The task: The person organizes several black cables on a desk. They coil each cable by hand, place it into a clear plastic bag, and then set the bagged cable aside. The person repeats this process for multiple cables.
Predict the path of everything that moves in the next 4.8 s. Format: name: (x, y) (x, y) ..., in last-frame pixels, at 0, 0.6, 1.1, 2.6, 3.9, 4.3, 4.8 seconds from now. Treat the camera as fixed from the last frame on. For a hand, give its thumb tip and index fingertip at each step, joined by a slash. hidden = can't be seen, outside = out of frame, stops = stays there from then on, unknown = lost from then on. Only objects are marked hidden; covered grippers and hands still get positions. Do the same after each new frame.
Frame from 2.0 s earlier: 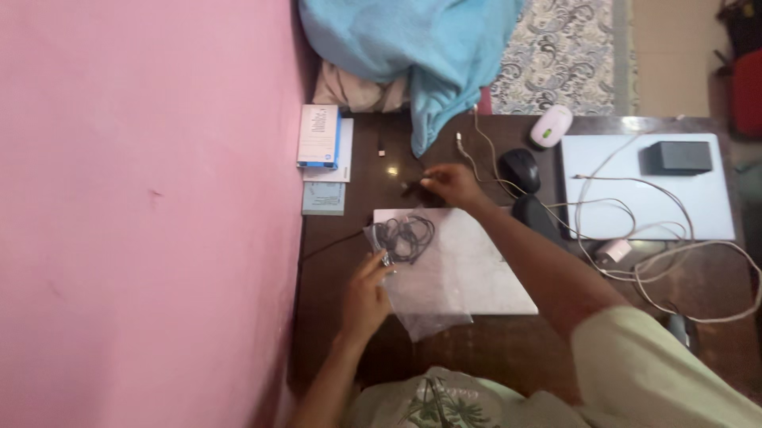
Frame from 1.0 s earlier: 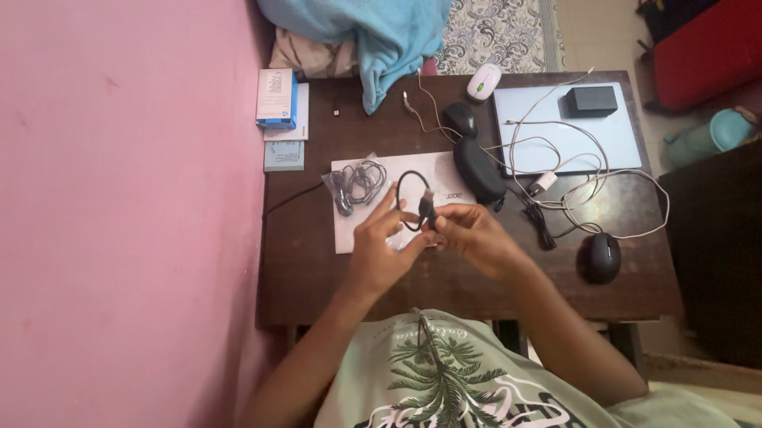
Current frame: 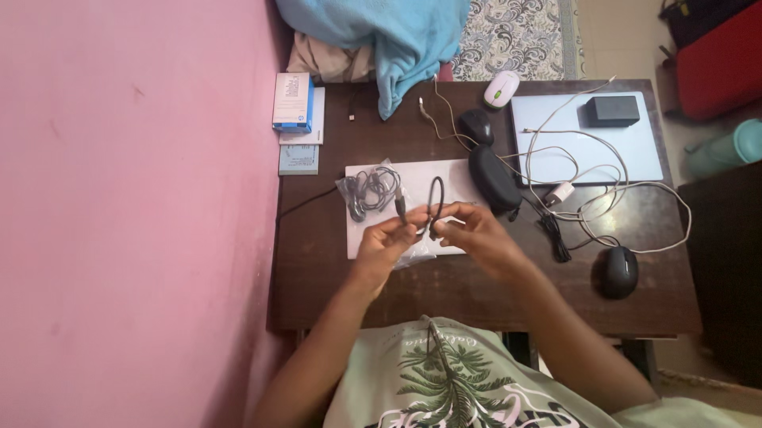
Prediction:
short black adapter cable: (426, 209) (415, 174) (454, 188) (445, 224) (450, 210) (459, 225) (426, 235)
short black USB cable: (350, 103) (350, 103) hidden (404, 188) (371, 250) (370, 250) (407, 237)
left hand: (411, 227)/(423, 217) (417, 190)/(417, 192) (364, 122)/(360, 109) (386, 231)/(389, 210) (383, 264)/(377, 247) (376, 234)/(382, 241) (391, 215)/(423, 216)
right hand: (437, 228)/(432, 221) (420, 192)/(418, 191) (450, 200)/(445, 204) (456, 218)/(446, 206) (451, 232)/(458, 217) (460, 246)/(469, 238) (428, 260)/(435, 253)

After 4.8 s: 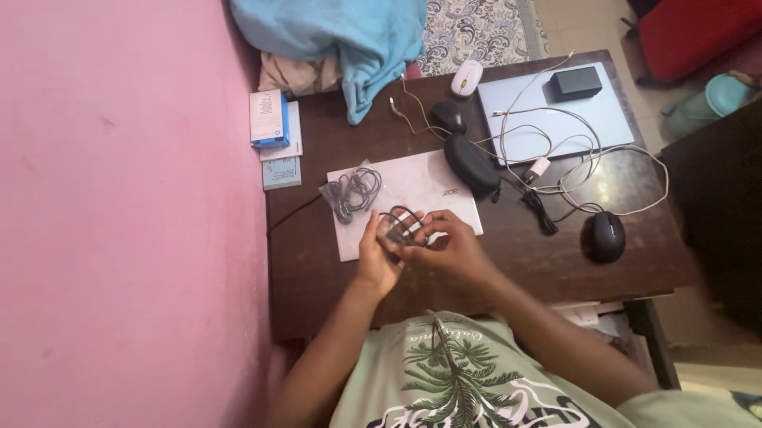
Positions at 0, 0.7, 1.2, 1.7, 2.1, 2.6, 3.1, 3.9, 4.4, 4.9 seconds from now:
clear plastic bag: (367, 207) (367, 207) (367, 207) (367, 207) (367, 207) (379, 204) (390, 221) (397, 226) (399, 222) (406, 225)
short black adapter cable: (407, 227) (376, 243) (389, 233) (402, 232) (457, 227) (431, 238) (399, 234) hidden hidden hidden
short black USB cable: (391, 233) (364, 236) (380, 231) (398, 230) (455, 227) (429, 238) (396, 233) hidden hidden hidden
long black USB cable: (358, 190) (358, 190) (358, 190) (358, 190) (358, 190) (361, 196) (377, 209) (384, 210) (387, 210) (394, 210)
left hand: (370, 213)/(402, 210) (354, 211)/(373, 229) (358, 215)/(385, 217) (390, 218)/(402, 214) (378, 258)/(373, 243) (399, 228)/(398, 224) (424, 247)/(428, 234) (391, 262)/(393, 240) (387, 251)/(393, 241) (384, 252)/(389, 243)
right hand: (411, 250)/(418, 243) (415, 233)/(417, 223) (390, 250)/(389, 215) (415, 240)/(411, 218) (470, 238)/(464, 222) (437, 248)/(439, 229) (410, 237)/(401, 231) (404, 257)/(395, 208) (410, 243)/(403, 219) (418, 242)/(395, 227)

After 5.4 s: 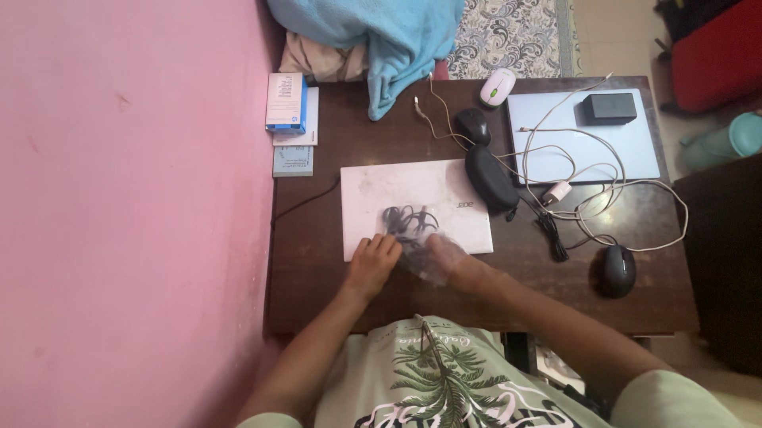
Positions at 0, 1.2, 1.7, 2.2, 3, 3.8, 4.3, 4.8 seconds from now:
clear plastic bag: (417, 241) (377, 212) (380, 211) (381, 207) (381, 223) stops
long black USB cable: (414, 226) (511, 211) hidden hidden (505, 141) (526, 181) (499, 209) (465, 235)
left hand: (388, 259)/(393, 252) (349, 238)/(352, 234) (352, 234)/(356, 232) (412, 237)/(398, 207) (430, 159)/(425, 155) (343, 154)/(335, 161) (322, 160)/(314, 178) (377, 175)/(393, 188)
right hand: (428, 267)/(426, 252) (636, 237)/(620, 232) unknown

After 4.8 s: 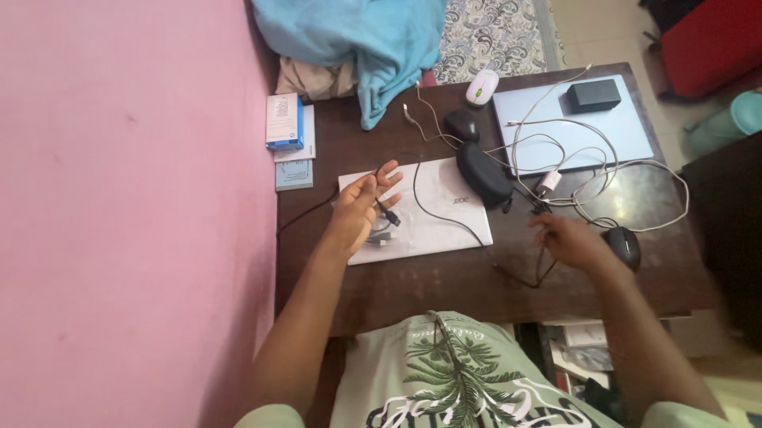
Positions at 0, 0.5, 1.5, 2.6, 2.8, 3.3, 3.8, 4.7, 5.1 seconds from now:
long black USB cable: (462, 228) (428, 206) (433, 238) (430, 238) (433, 233) (429, 235) (429, 245) stops
left hand: (370, 177)/(386, 188) (396, 199)/(405, 217) (418, 219)/(427, 246) (415, 207)/(422, 248) (417, 210)/(426, 234) (416, 215)/(438, 230) (420, 224)/(439, 254) (427, 236)/(449, 253) (429, 233)/(448, 266)
right hand: (550, 240)/(532, 223) (441, 207)/(443, 180) (454, 235)/(448, 231) (436, 232)/(430, 227) (443, 222)/(438, 218) (437, 227)/(432, 218) (441, 232)/(449, 227) (445, 233)/(442, 231) (444, 229)/(446, 224)

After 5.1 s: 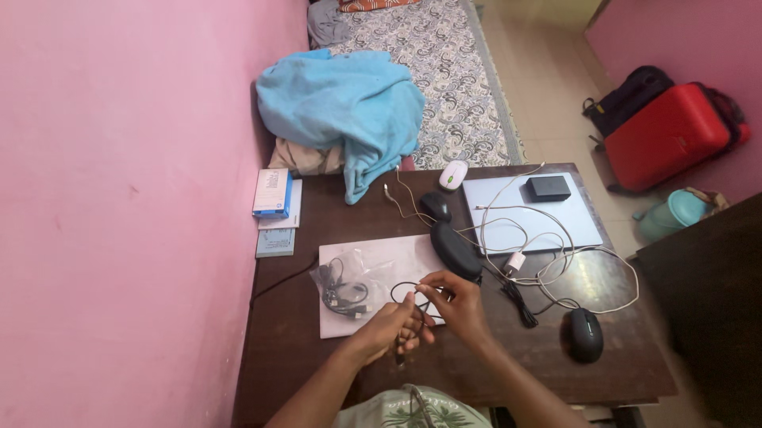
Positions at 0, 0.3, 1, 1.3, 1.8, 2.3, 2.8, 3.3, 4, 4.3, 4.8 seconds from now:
long black USB cable: (410, 307) (413, 300) (407, 297) (402, 298) (417, 307) (384, 317) (379, 336) (399, 315) (398, 297) (383, 307) (408, 306)
left hand: (408, 292)/(428, 325) (394, 276)/(416, 291) (387, 272)/(414, 284) (382, 270)/(402, 279) (372, 274)/(387, 286) (376, 273)/(383, 287) (391, 275)/(393, 297) (404, 286)/(409, 322) (381, 266)/(401, 267) (373, 262)/(378, 270) (409, 270)/(419, 311)
right hand: (422, 288)/(424, 284) (428, 287)/(428, 282) (422, 291)/(422, 288) (416, 304)/(408, 292) (393, 352)/(388, 339) (409, 348)/(412, 346) (397, 359)/(399, 354) (418, 288)/(423, 285) (426, 287)/(423, 286) (405, 322)/(392, 314) (424, 280)/(422, 279)

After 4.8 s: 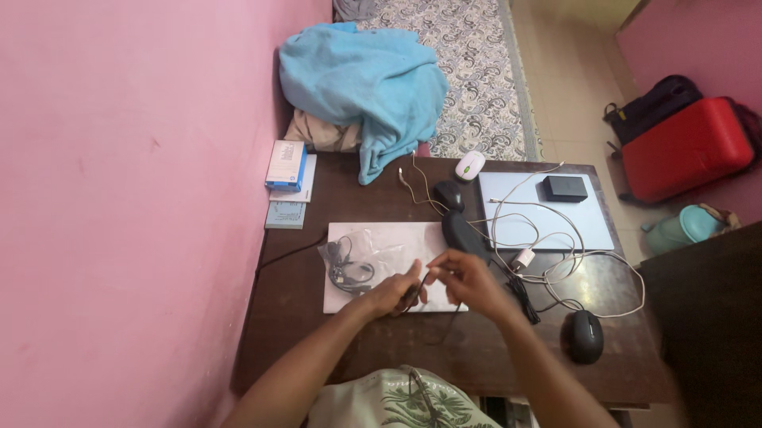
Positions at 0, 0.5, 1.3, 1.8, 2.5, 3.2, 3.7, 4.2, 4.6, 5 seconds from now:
long black USB cable: (414, 297) (427, 284) (399, 276) (395, 293) (416, 305) (406, 296) (405, 290) (390, 285) (395, 292) (397, 285)
left hand: (419, 262)/(423, 303) (428, 289)/(416, 289) (394, 260)/(411, 252) (396, 260)/(393, 259) (409, 262)/(428, 310) (404, 297)/(422, 288) (402, 276)/(420, 261) (376, 263)/(374, 259) (386, 266)/(387, 269) (393, 266)/(400, 272)
right hand: (434, 273)/(431, 272) (432, 260)/(424, 257) (429, 275)/(432, 272) (418, 315)/(412, 306) (423, 280)/(426, 271) (452, 263)/(446, 260) (435, 287)/(427, 280) (424, 332)/(412, 318) (444, 303)/(439, 306) (441, 287)/(436, 275)

